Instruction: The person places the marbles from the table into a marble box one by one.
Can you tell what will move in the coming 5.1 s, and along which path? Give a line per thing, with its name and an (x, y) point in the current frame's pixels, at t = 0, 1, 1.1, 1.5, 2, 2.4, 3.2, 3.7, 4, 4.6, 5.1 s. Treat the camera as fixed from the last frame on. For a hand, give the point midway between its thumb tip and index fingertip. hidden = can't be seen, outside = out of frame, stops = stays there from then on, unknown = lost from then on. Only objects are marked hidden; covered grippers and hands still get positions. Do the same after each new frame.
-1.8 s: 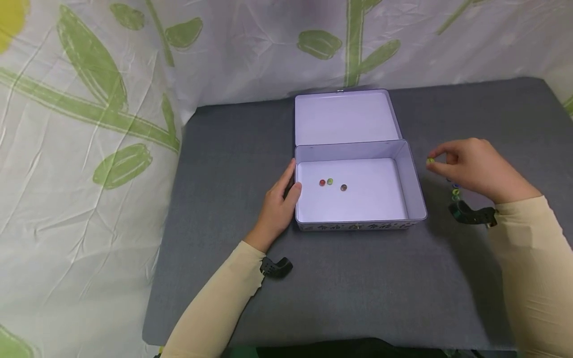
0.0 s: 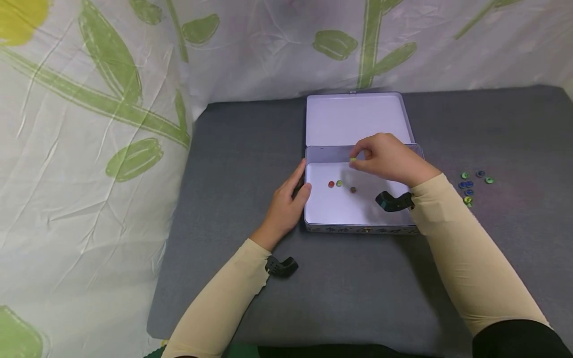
yellow-green glass marble: (353, 160) (347, 183) stops
right hand: (345, 163) (342, 185) (342, 186) (343, 187) (343, 186) (341, 176) (356, 162) (389, 156) (411, 159) (452, 178) (466, 196)

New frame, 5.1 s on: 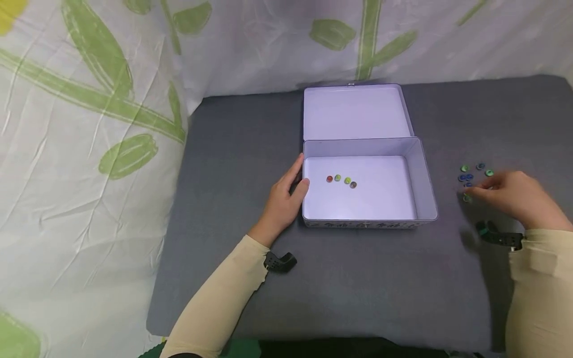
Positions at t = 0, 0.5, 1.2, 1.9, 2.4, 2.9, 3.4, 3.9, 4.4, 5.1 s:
yellow-green glass marble: (467, 192) (468, 192) (458, 177) (432, 150) (398, 143) (361, 145) (345, 159) (342, 171) stops
right hand: (466, 190) (466, 192) (455, 179) (425, 153) (393, 145) (359, 146) (340, 162) (339, 172) stops

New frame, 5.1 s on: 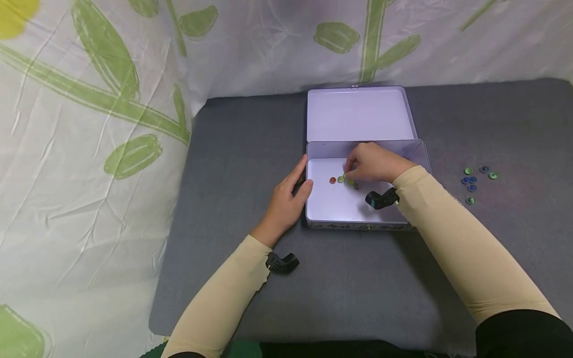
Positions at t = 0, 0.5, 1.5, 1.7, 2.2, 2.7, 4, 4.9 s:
right hand: (341, 176) (341, 170) (359, 156) (372, 154) (415, 149) (451, 159) (494, 177) (490, 173)

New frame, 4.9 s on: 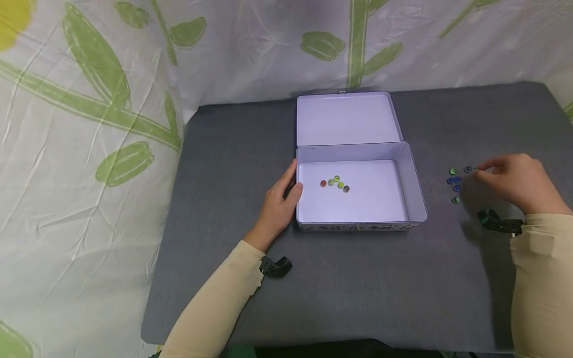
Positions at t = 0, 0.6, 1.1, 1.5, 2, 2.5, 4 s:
green glass marble: (475, 173) (438, 160) (396, 155) (363, 160) (333, 169) (328, 177) (329, 189)
right hand: (471, 172) (431, 157) (391, 158) (358, 163) (331, 172) (326, 180) (325, 189)

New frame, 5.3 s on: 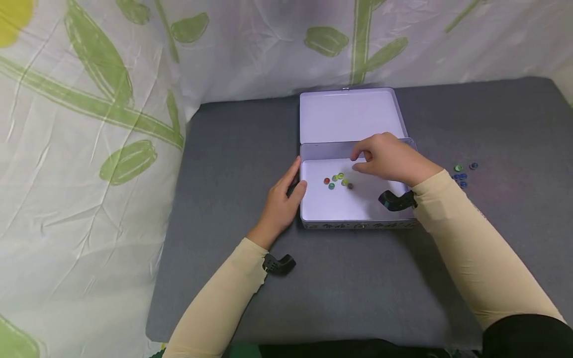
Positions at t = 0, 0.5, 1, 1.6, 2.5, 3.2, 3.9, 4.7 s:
green glass marble: (457, 168) (457, 168) (457, 168) (457, 168) (458, 166) (440, 148) (374, 150) (338, 179)
right hand: (349, 166) (390, 152) (439, 147) (454, 158) (455, 166) (433, 150) (368, 155) (335, 181)

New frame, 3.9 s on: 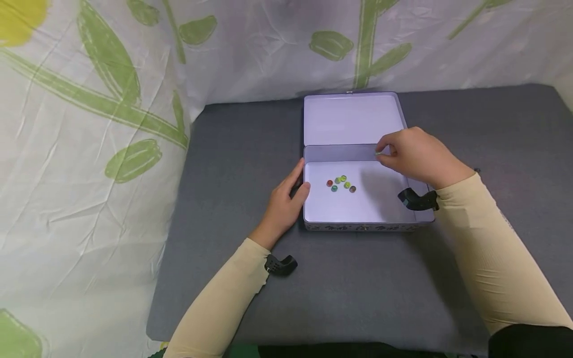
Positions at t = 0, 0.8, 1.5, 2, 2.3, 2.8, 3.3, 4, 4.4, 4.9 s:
green glass marble: (378, 153) (342, 181) (336, 192) stops
right hand: (371, 158) (338, 183) (333, 193) (333, 194) (332, 194) (333, 187) (348, 178) (382, 169) (408, 169) (436, 176)

